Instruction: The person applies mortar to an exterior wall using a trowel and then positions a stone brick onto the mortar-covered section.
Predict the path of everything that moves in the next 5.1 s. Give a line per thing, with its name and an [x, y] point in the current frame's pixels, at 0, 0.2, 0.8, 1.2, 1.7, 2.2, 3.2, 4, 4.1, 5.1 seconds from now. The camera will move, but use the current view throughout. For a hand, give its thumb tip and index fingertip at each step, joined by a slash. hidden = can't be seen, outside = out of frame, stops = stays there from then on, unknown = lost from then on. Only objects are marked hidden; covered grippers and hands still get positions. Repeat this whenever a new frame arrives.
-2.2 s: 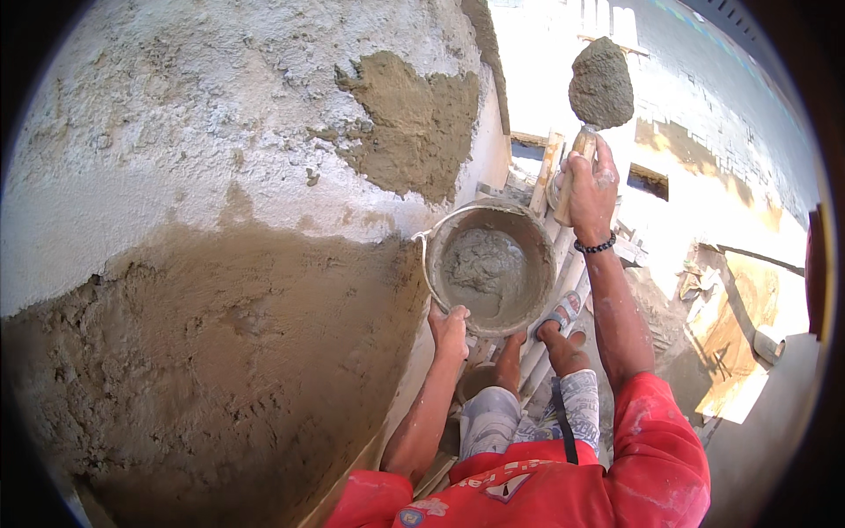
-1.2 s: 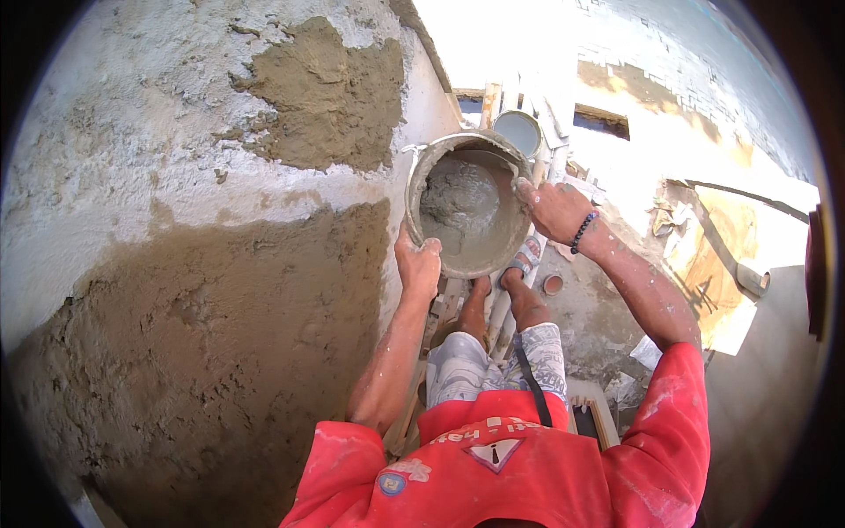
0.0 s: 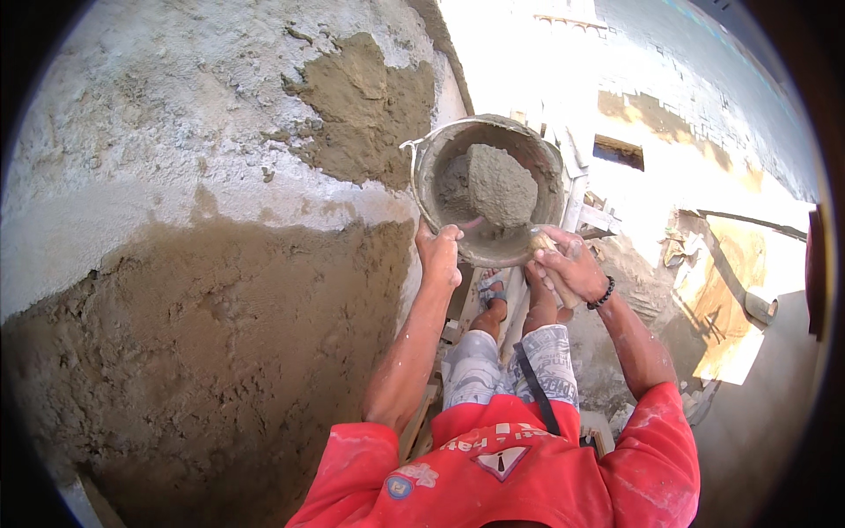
mortar bucket with wire handle: [488, 191] [479, 183] [446, 233] [455, 252] [451, 281] [437, 296] [453, 264] [488, 189] [492, 186] [534, 171]
wooden-handled steel trowel: [520, 216] [535, 183] [397, 49] [478, 51] [410, 134] [379, 170] [568, 90] [537, 165] [527, 154] [547, 185]
left hand: [457, 234]/[441, 210] [456, 223]/[439, 204] [439, 274]/[422, 261] [440, 297]/[423, 280] [444, 321]/[425, 307] [428, 334]/[413, 319] [439, 303]/[426, 289] [461, 231]/[447, 206] [462, 228]/[449, 201] [471, 208]/[461, 171]
right hand: [539, 255]/[530, 236] [549, 217]/[543, 200] [394, 93]/[407, 71] [470, 83]/[478, 69] [405, 156]/[411, 147] [373, 205]/[381, 188] [538, 96]/[557, 92] [562, 190]/[557, 176] [556, 184]/[551, 172] [583, 215]/[570, 198]

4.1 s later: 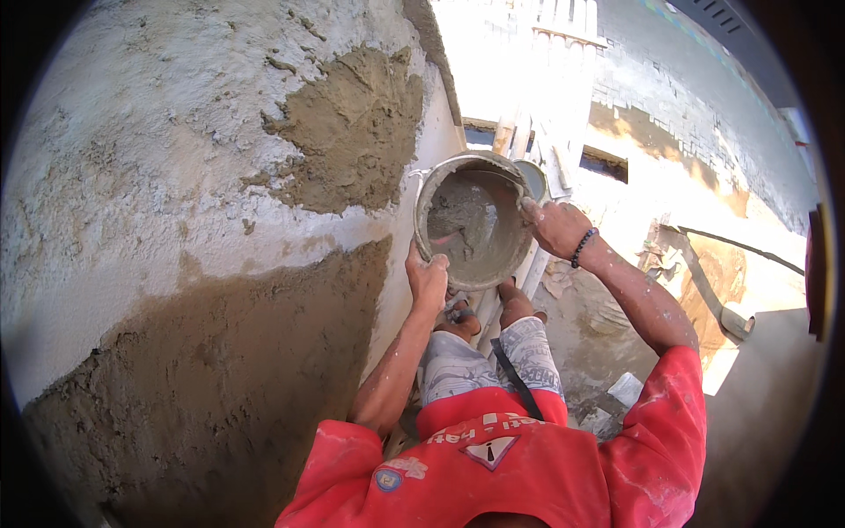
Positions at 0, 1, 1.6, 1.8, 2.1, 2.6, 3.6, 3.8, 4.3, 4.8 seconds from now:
mortar bucket with wire handle: [475, 220] [519, 222] [518, 230] [505, 223] [481, 198] [447, 216] [448, 240] [467, 209] [499, 200] [523, 223]
wooden-handled steel trowel: [515, 193] [530, 232] [518, 261] [507, 264] [496, 243] [558, 129] [529, 186] [521, 194] [546, 168] [542, 235]
left hand: [442, 261]/[431, 232] [452, 254]/[446, 214] [459, 263]/[452, 219] [455, 260]/[446, 221] [444, 245]/[427, 209] [421, 264]/[403, 240] [425, 283]/[408, 259] [436, 254]/[419, 224] [457, 242]/[447, 204] [475, 245]/[471, 200]
right hand: [539, 227]/[536, 212] [562, 266]/[552, 246] [536, 286]/[527, 272] [522, 285]/[511, 275] [523, 277]/[508, 260] [556, 162]/[551, 149] [554, 233]/[550, 201] [548, 230]/[541, 204] [567, 209]/[570, 203] [574, 254]/[569, 243]

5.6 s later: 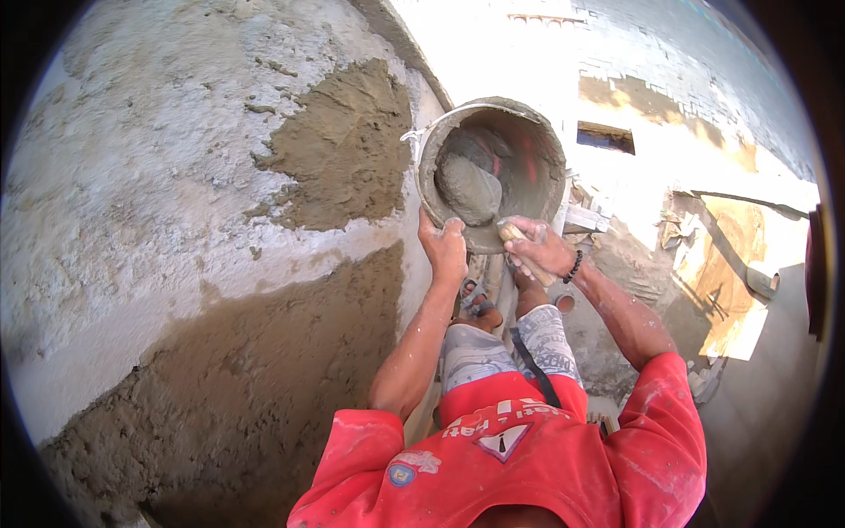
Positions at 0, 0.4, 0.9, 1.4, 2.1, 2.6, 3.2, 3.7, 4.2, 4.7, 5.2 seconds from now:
mortar bucket with wire handle: [491, 176] [458, 176] [442, 261] [446, 276] [439, 289] [440, 292] [435, 279] [438, 280] [446, 249] [459, 183] [473, 189]
wooden-handled steel trowel: [491, 216] [507, 183] [507, 107] [437, 81] [408, 127] [384, 139] [480, 104] [391, 78] [498, 217] [488, 166] [481, 177]
left hand: [459, 222]/[438, 189] [437, 220]/[418, 199] [431, 298]/[415, 283] [433, 315]/[420, 301] [434, 328]/[420, 321] [431, 333]/[417, 321] [422, 319]/[410, 304] [430, 321]/[416, 307] [430, 294]/[413, 275] [431, 248]/[409, 212] [430, 254]/[411, 215]
right hand: [509, 246]/[499, 232] [521, 218]/[514, 199] [489, 128]/[500, 121] [425, 110]/[439, 88] [400, 143]/[401, 138] [377, 161]/[378, 154] [480, 125]/[476, 117] [386, 114]/[402, 91] [516, 267]/[513, 232] [519, 222]/[511, 198] [516, 232]/[506, 202]

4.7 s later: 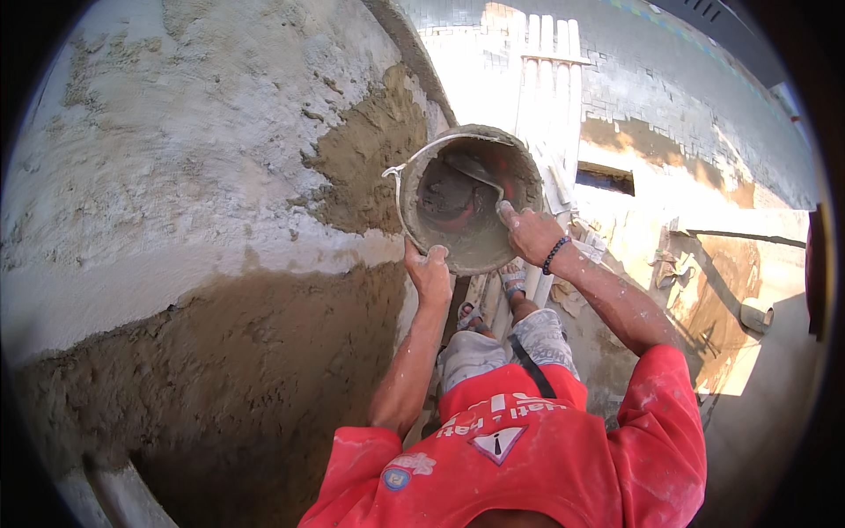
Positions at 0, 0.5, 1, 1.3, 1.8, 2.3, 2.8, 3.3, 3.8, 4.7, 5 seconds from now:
mortar bucket with wire handle: [470, 199] [481, 203] [485, 212] [481, 211] [494, 209] [488, 194] [495, 196] [480, 179] [446, 203] [437, 269] [438, 226]
wooden-handled steel trowel: [494, 189] [488, 196] [506, 191] [506, 191] [498, 212] [512, 171] [513, 220] [487, 219] [506, 162] [407, 98] [504, 203]
left hand: [442, 252]/[426, 221] [442, 255]/[429, 222] [438, 259]/[426, 227] [437, 254]/[425, 224] [448, 250]/[439, 219] [462, 236]/[446, 208] [454, 237]/[441, 203] [450, 223]/[430, 195] [429, 244]/[411, 228] [424, 310]/[406, 296] [424, 271]/[403, 252]
right hand: [517, 236]/[512, 217] [514, 242]/[507, 218] [535, 243]/[526, 222] [537, 242]/[524, 215] [531, 250]/[519, 229] [528, 214]/[525, 191] [538, 237]/[533, 234] [513, 235]/[496, 227] [526, 187]/[510, 175] [407, 155]/[419, 119] [524, 255]/[518, 220]

